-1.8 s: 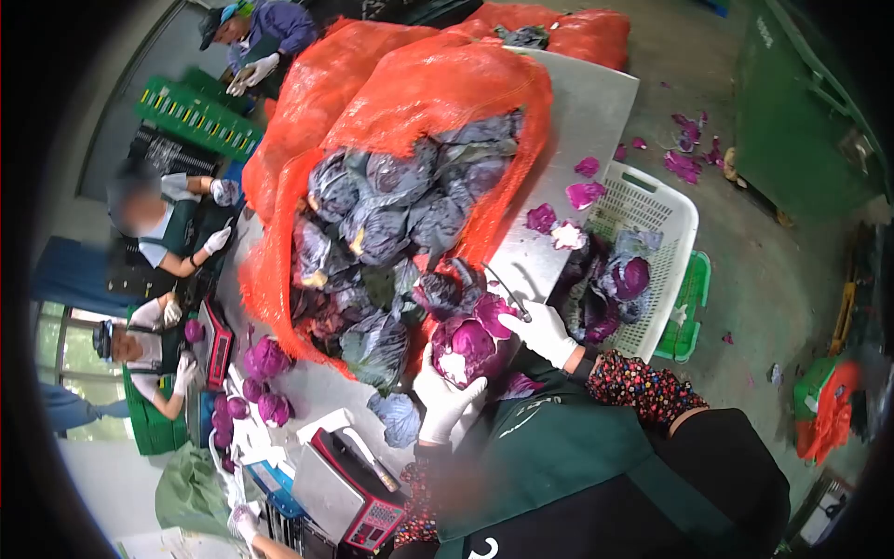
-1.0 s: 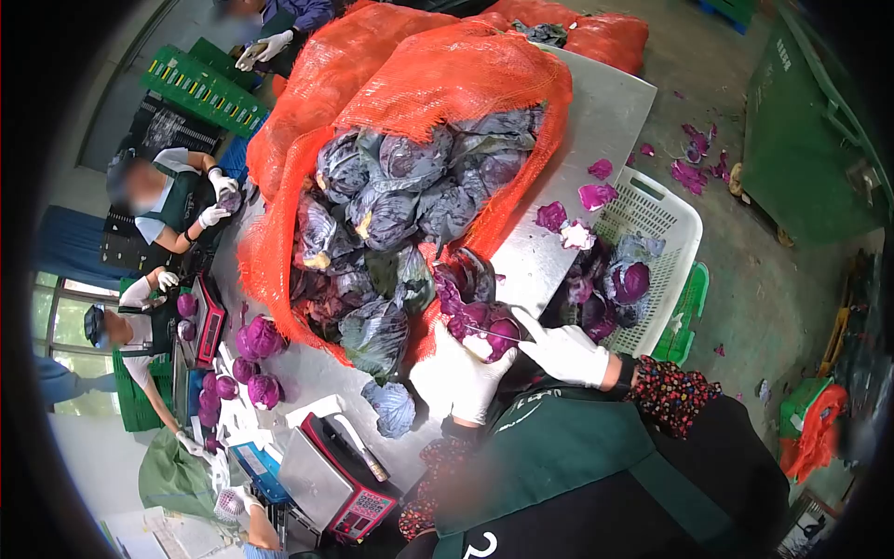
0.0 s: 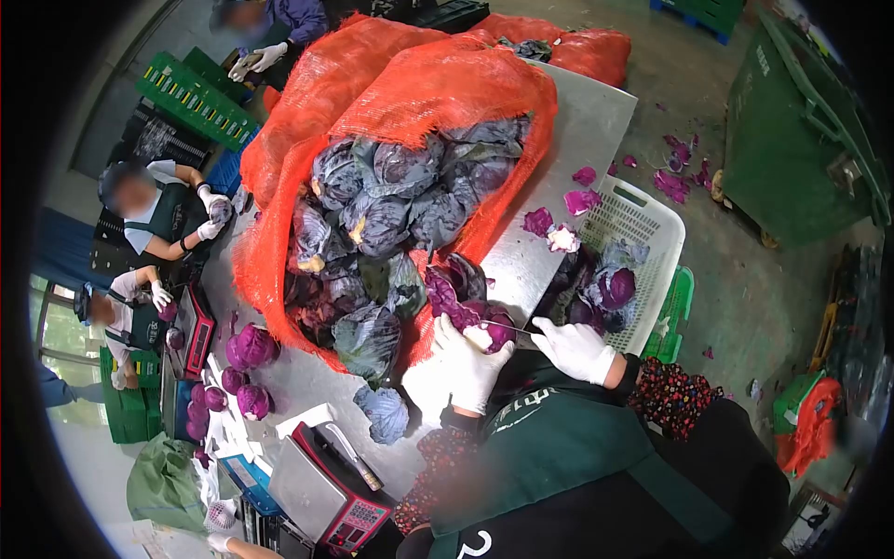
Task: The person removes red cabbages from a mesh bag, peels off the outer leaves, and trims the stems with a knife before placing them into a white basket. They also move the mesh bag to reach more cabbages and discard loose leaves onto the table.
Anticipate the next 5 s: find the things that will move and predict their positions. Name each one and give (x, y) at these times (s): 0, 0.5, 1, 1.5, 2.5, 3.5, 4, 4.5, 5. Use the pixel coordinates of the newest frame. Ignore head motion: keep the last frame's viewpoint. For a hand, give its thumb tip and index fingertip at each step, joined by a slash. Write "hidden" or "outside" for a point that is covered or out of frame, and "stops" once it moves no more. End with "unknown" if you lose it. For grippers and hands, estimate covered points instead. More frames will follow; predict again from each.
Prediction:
knife: (520, 330) (508, 325) hidden hidden (509, 307) (509, 316) (530, 301) (569, 281) (483, 310)
large red cabbage: (485, 326) (483, 331) (488, 328) (458, 355) (481, 315) (483, 337) (483, 336) (459, 350) (464, 344)
bunch of purple cabbage leaves: (454, 285) (454, 285) (454, 285) (459, 291) (514, 274) (514, 274) (514, 274) (525, 299) (498, 284)
right hand: (539, 339)/(537, 320) (527, 333)/(522, 318) (534, 295)/(540, 281) (479, 315)/(486, 296) (508, 332)/(516, 302) (510, 341)/(524, 309) (533, 326)/(538, 328) (568, 299)/(577, 281) (479, 334)/(476, 314)

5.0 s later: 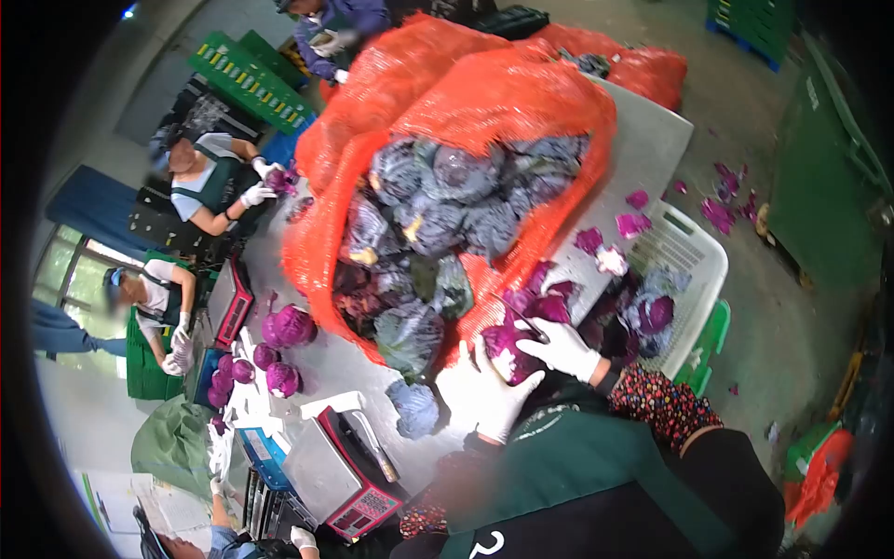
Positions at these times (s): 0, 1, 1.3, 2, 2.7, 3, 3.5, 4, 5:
knife: (528, 321) hidden hidden (501, 347) (542, 308) (544, 318) (515, 324) (488, 307) (500, 335)
large red cabbage: (508, 354) (461, 375) (447, 395) (423, 381) (332, 387) (329, 375) (267, 389) stops
small red cabbage: (411, 337) (411, 337) (411, 337) (411, 337) (411, 337) (411, 337) (411, 337) (478, 342) (474, 336)
bunch of purple cabbage leaves: (545, 298) (567, 312) (617, 330) (576, 340) hidden hidden hidden hidden hidden
left hand: (539, 374)/(477, 340) (445, 396)/(445, 364) (414, 402)/(453, 366) (395, 401)/(438, 364) (322, 416)/(347, 367) (307, 390)/(333, 369) (348, 356)/(331, 355) (498, 381)/(486, 362) (484, 351)/(437, 317)
right hand: (521, 345)/(520, 325) (555, 325)/(549, 303) (644, 312)/(645, 292) (497, 362)/(489, 343) (545, 335)/(541, 326) (542, 333)/(539, 322) (513, 337)/(509, 328) (487, 317)/(491, 301) (516, 335)/(516, 329)

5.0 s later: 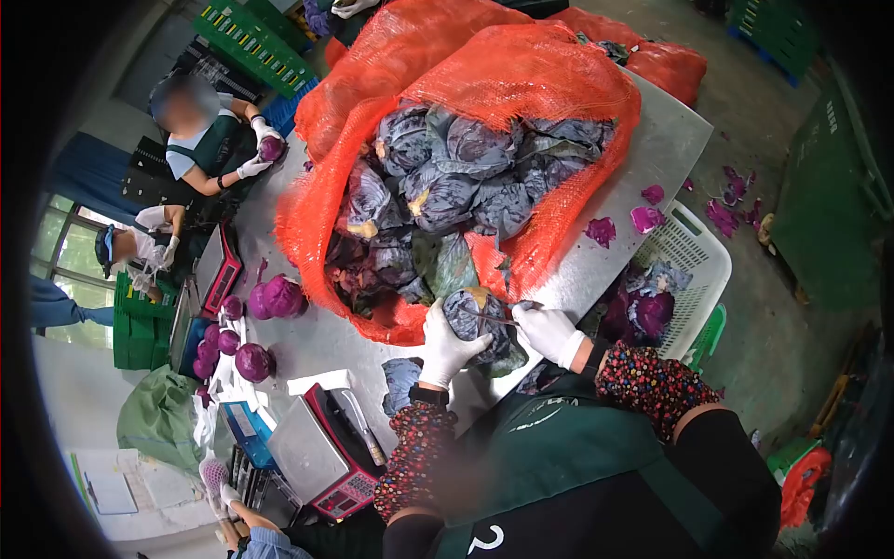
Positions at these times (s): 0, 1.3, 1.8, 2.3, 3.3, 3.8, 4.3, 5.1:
knife: (503, 321) (550, 311) hidden hidden hidden hidden (642, 245) (567, 281)
small red cabbage: (475, 320) (519, 319) (513, 335) (521, 322) (523, 314) (501, 332) (494, 347) (535, 334)
bunch of grey-blue cabbage leaves: hidden hidden (541, 286) (537, 274) (522, 264) (530, 279) (601, 294) (625, 295)
left hand: (486, 338)/(438, 298) (528, 335)/(513, 300) (503, 341)/(467, 311) (528, 339)/(482, 304) (545, 325)/(505, 289) (508, 337)/(466, 327) (507, 368)/(473, 325) (538, 364)/(521, 306)
right hand: (520, 324)/(520, 317) (554, 327)/(556, 287) (591, 301)/(589, 288) (549, 319)/(553, 293) (547, 280)/(548, 274) (537, 316)/(546, 308) (640, 270)/(654, 255) (574, 300)/(569, 285)

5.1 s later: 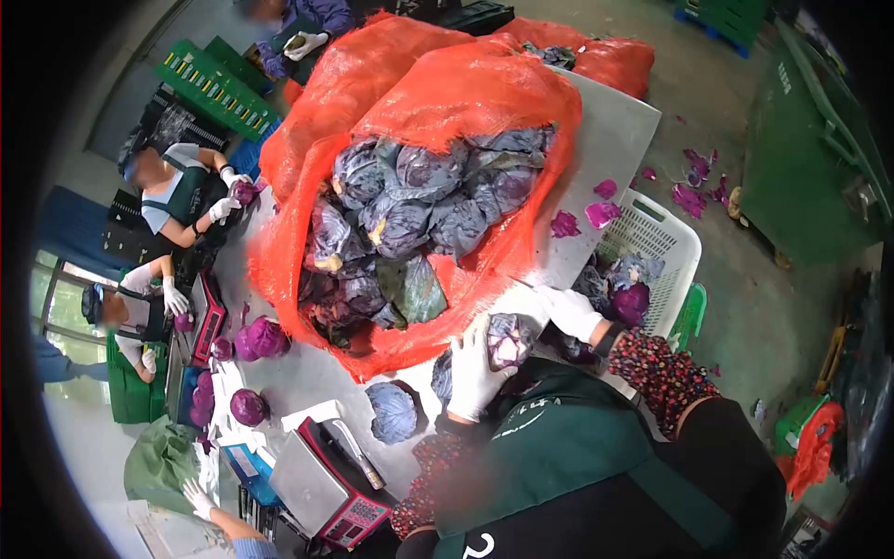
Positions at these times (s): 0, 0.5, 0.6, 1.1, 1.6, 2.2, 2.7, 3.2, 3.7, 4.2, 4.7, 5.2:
knife: (528, 286) (496, 297) (496, 292) (524, 282) (539, 296) (515, 313) (488, 285) (514, 289) (518, 301) (501, 298) (486, 296) (498, 296)
small red cabbage: (503, 341) (500, 329) (501, 326) (489, 353) (489, 348) (486, 331) (494, 316) (477, 343) (489, 330) (488, 330) (491, 328) (484, 332)
left hand: (511, 370)/(484, 316) (511, 353)/(479, 306) (513, 351)/(481, 304) (493, 389)/(453, 343) (498, 356)/(454, 337) (506, 353)/(465, 308) (514, 334)/(473, 295) (491, 367)/(451, 324) (488, 356)/(460, 315) (486, 354)/(467, 315) (488, 352)/(462, 314) (503, 357)/(459, 316)
right hand: (538, 303)/(531, 290) (514, 310)/(510, 300) (516, 307)/(513, 299) (534, 296)/(534, 296) (553, 310)/(548, 306) (528, 327)/(521, 298) (504, 300)/(503, 294) (524, 303)/(523, 309) (524, 319)/(522, 280) (512, 338)/(499, 323) (509, 308)/(497, 299) (536, 309)/(537, 287)

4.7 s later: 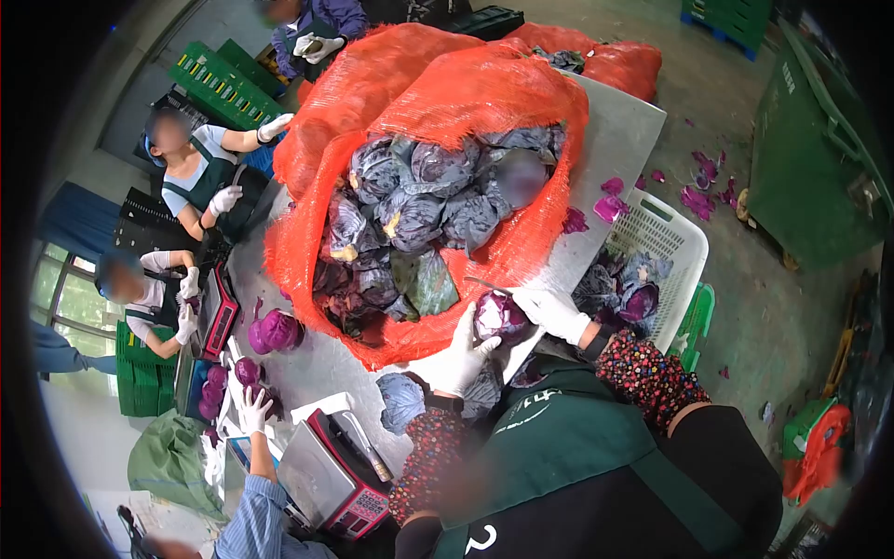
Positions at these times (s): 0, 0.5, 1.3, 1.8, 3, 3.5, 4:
knife: (496, 286) (508, 287) (526, 287) (593, 283) (586, 267) (547, 282) (545, 323)
small red cabbage: (501, 319) (498, 322) (494, 307) (487, 329) (546, 314) (505, 325) (461, 325)
small bunch of purple cabbage leaves: hidden (499, 284) (518, 288) (573, 309) (613, 322) (613, 322) hidden
left hand: (497, 342)/(473, 304) (512, 346)/(470, 306) (509, 323)/(464, 287) (463, 333)/(466, 310) (452, 319)/(499, 301) (445, 327)/(466, 305) (426, 327)/(459, 307)
right hand: (519, 298)/(507, 290) (544, 299)/(546, 278) (524, 316)/(525, 314) (578, 306)/(576, 305) (576, 302)/(575, 282) (525, 323)/(527, 315) (551, 343)/(541, 314)

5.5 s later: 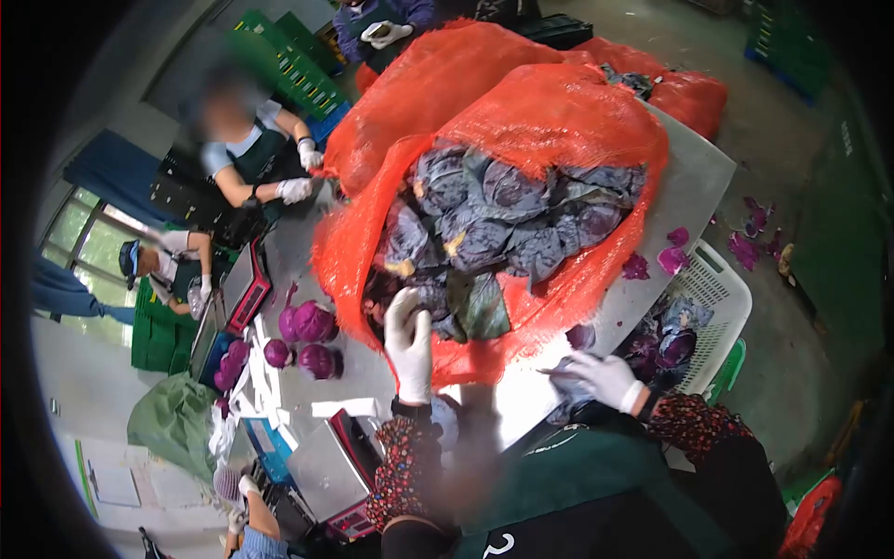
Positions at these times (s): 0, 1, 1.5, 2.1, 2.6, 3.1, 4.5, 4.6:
knife: (559, 372) (565, 207) (585, 248) (606, 298) (597, 316) (587, 334) (662, 363) (609, 356)
red cabbage with grey-blue leaves: (514, 189) (529, 204) (528, 195) (572, 328) (560, 330) (550, 337) (522, 359) (529, 356)
grey-blue cabbage leaf: hidden hidden hidden hidden (624, 294) (634, 317) hidden hidden
large grey-blue cabbage leaves: hidden hidden hidden hidden hidden hidden (707, 274) (706, 313)
left hand: (419, 313)/(401, 290) (537, 229)/(499, 183) (531, 198)/(495, 155) (585, 342)/(544, 302) (578, 347)/(553, 307) (566, 346)/(538, 307) (536, 382)/(495, 338) (545, 381)/(503, 335)
right hand: (583, 382)/(572, 369) (531, 230)/(545, 217) (534, 200)/(532, 210) (608, 308)/(613, 305) (633, 281)/(638, 287) (610, 357)/(608, 330) (652, 354)/(657, 352) (615, 370)/(619, 358)

